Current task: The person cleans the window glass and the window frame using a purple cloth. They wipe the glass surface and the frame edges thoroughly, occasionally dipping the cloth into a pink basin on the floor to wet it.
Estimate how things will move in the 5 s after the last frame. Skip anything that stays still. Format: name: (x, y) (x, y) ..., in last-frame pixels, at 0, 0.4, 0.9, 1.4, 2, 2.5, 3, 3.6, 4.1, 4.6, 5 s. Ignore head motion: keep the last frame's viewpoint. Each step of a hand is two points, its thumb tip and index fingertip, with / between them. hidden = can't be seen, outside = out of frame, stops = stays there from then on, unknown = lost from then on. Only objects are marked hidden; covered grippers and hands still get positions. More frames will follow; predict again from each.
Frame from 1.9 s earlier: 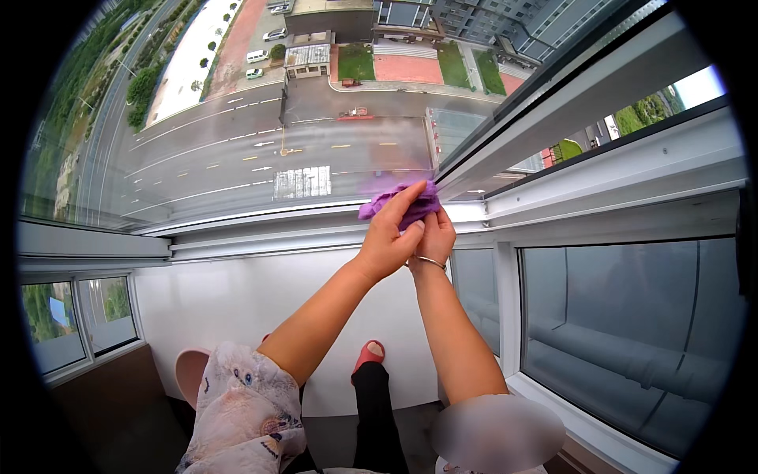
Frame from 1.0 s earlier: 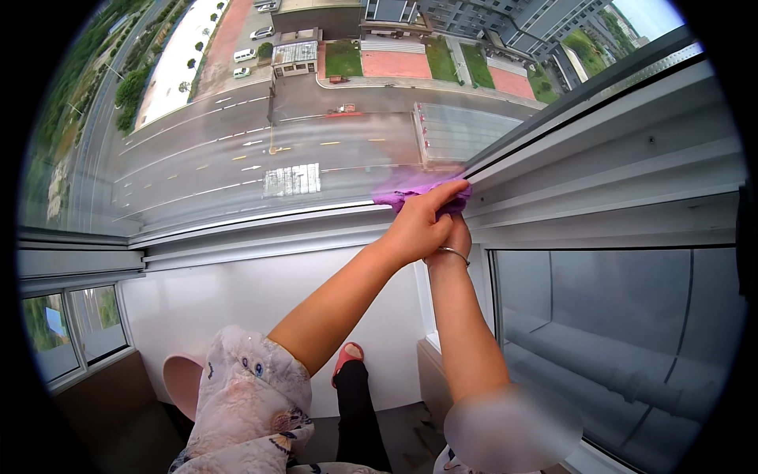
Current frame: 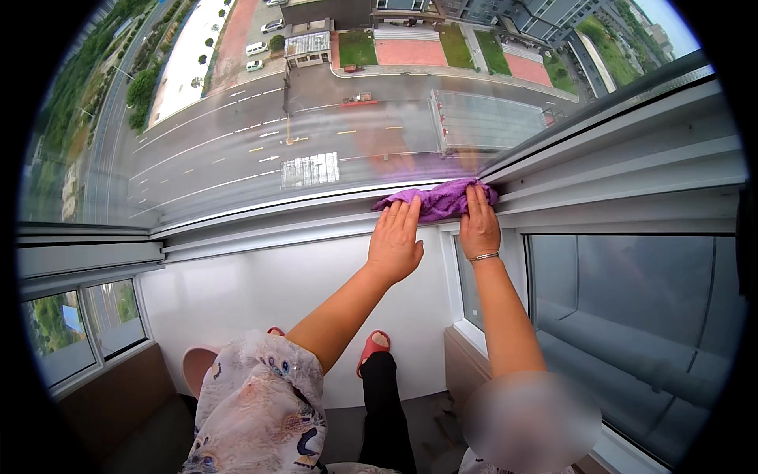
purple cloth: (438, 200) (371, 207) (207, 235) (182, 233) (208, 262) (202, 265) (157, 244) (163, 245) (155, 241) (54, 233) (92, 242)
left hand: (417, 239)/(415, 197) (341, 237)/(336, 202) (193, 248)/(180, 228) (184, 242)/(159, 230) (181, 273)/(175, 263) (180, 276)/(185, 277) (172, 281)/(182, 273) (196, 320)/(206, 317) (173, 304)/(181, 295) (172, 347)/(178, 340) (124, 331)/(127, 315)
right hand: (470, 214)/(470, 187) (405, 215)/(398, 191) (229, 239)/(217, 221) (193, 244)/(182, 230) (234, 260)/(235, 257) (213, 254)/(206, 253) (159, 259)/(151, 239) (168, 251)/(161, 239) (157, 245)/(157, 242) (52, 248)/(48, 237) (91, 244)/(85, 237)

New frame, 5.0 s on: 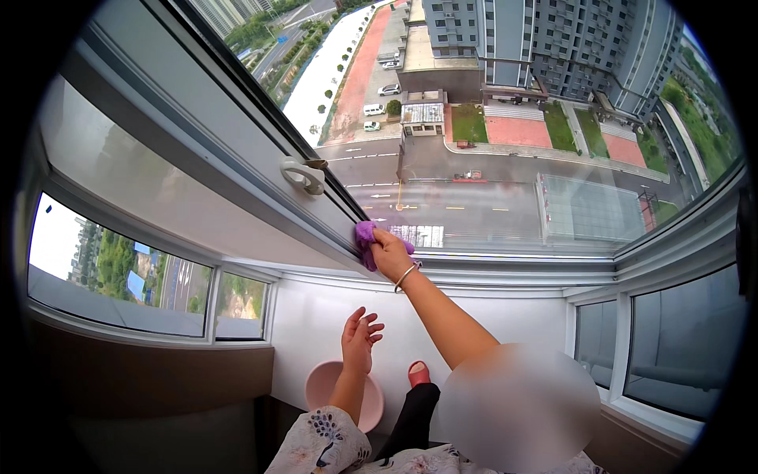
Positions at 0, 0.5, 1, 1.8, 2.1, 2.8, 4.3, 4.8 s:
purple cloth: (372, 241) (411, 257) (336, 282) (413, 297) (432, 278) (450, 323) (515, 318) (463, 297)
left hand: (363, 319)/(363, 309) (403, 292)/(403, 275) (291, 283)/(292, 271) (357, 290)/(363, 285) (341, 279)/(350, 267) (379, 341)/(397, 333) (481, 310)/(507, 281) (418, 281)/(425, 268)
right hand: (371, 242)/(363, 234) (442, 228)/(416, 221) (363, 246)/(359, 244) (447, 265)/(448, 256) (514, 240)/(504, 230) (532, 316)/(540, 258) (584, 292)/(553, 285) (500, 282)/(485, 275)

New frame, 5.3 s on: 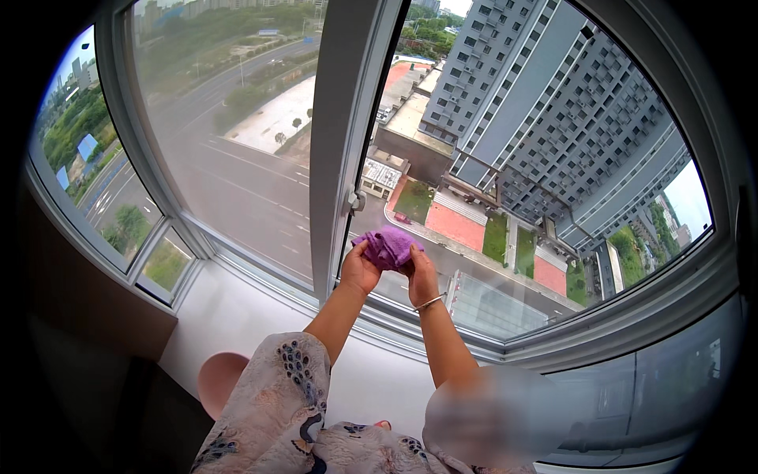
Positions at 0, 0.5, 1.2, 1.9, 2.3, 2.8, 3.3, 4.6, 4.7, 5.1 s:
purple cloth: (387, 249) (389, 234) (476, 223) (505, 237) (533, 231) (567, 179) (570, 160) (576, 96) (541, 156) (626, 166)
left hand: (367, 240)/(379, 233) (389, 244)/(388, 225) (464, 220)/(464, 202) (468, 239)/(469, 225) (521, 263)/(529, 254) (542, 198)/(553, 163) (547, 184)/(544, 139) (548, 128)/(548, 81) (521, 185)/(525, 142) (607, 188)/(616, 152)
right hand: (415, 245)/(402, 241) (413, 231)/(405, 223) (503, 225)/(495, 218) (528, 238)/(527, 231) (543, 243)/(545, 221) (547, 201)/(567, 182) (553, 183)/(568, 162) (558, 153)/(569, 117) (526, 199)/(536, 171) (603, 202)/(618, 180)

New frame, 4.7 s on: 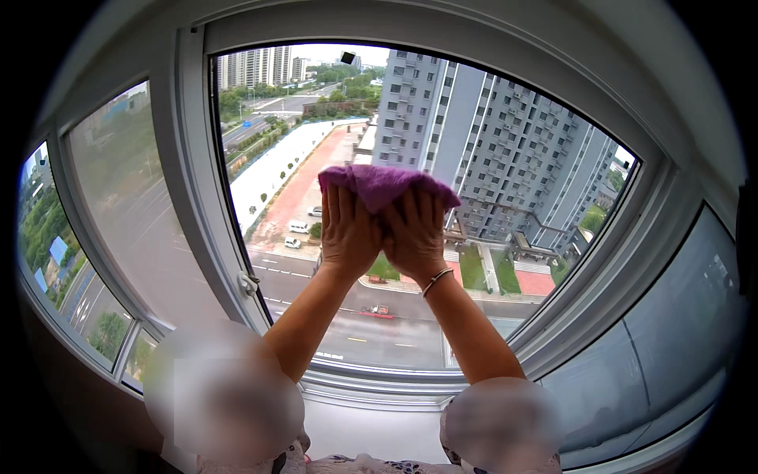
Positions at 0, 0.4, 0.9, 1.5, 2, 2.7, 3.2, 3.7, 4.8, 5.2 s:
purple cloth: (385, 186) (482, 151) (509, 247) (560, 241) (515, 271) (445, 347) (531, 293) (476, 356) (455, 339) (428, 322)
left hand: (378, 220)/(360, 180) (467, 184)/(460, 143) (501, 260)/(504, 230) (541, 263)/(548, 241) (501, 301)/(503, 271) (431, 364)/(437, 345) (512, 311)/(518, 300) (461, 374)/(468, 358) (418, 329)/(429, 326) (401, 314)/(405, 313)
right hand: (386, 232)/(384, 202) (471, 200)/(478, 170) (500, 269)/(508, 246) (541, 269)/(556, 244) (503, 293)/(515, 272) (440, 360)/(447, 342) (509, 308)/(522, 289) (473, 362)/(470, 353) (479, 335)/(471, 325) (446, 316)/(438, 310)

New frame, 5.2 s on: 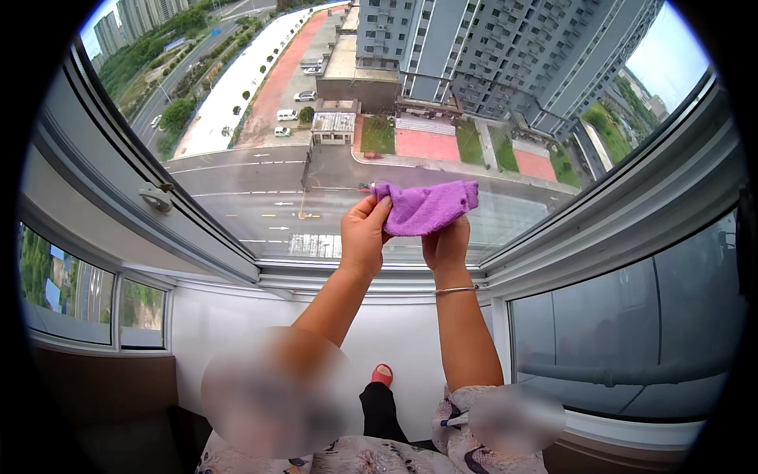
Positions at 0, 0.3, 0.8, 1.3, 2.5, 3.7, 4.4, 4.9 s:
purple cloth: (425, 207) (419, 138) (360, 235) (257, 222) (479, 228) (434, 293) (339, 286) (419, 345)
left hand: (383, 197)/(391, 195) (348, 107)/(361, 104) (327, 229)/(328, 222) (230, 215)/(232, 209) (458, 230)/(461, 229) (413, 293)/(417, 294) (311, 300)/(317, 298) (395, 335)/(401, 334)
right hand: (453, 197)/(440, 188) (498, 130)/(465, 117) (375, 233)/(374, 224) (286, 210)/(275, 213) (511, 225)/(500, 221) (456, 296)/(448, 297) (349, 284)/(349, 289) (437, 353)/(429, 353)

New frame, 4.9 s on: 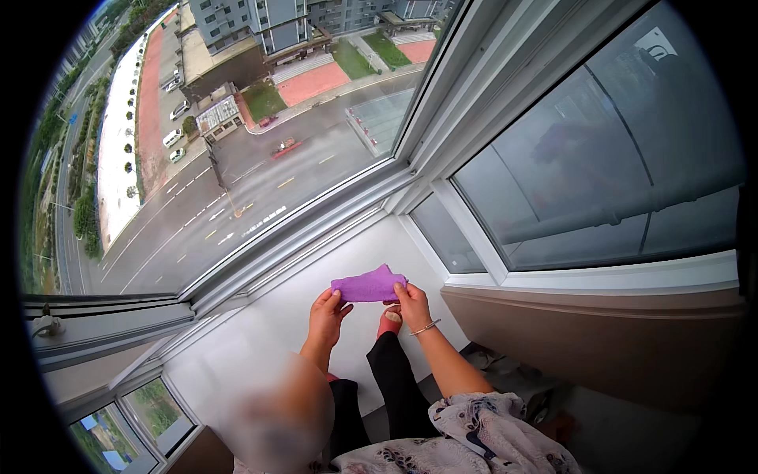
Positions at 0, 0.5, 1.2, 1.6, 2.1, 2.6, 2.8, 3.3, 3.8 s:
purple cloth: (370, 286) (443, 229) (458, 222) (486, 277) (471, 297) (475, 264) (481, 273) (466, 225) (438, 199)
left hand: (337, 290)/(343, 285) (423, 220)/(428, 221) (459, 227)/(456, 219) (487, 284)/(490, 275) (461, 291)/(463, 289) (463, 261)/(467, 261) (474, 269)/(477, 270) (459, 215)/(463, 216) (430, 193)/(431, 193)
right hand: (395, 283)/(388, 287) (459, 242)/(450, 244) (469, 235)/(463, 235) (497, 291)/(489, 290) (484, 307)/(481, 305) (477, 271)/(470, 274) (490, 284)/(483, 284) (467, 238)/(465, 241) (442, 209)/(443, 207)

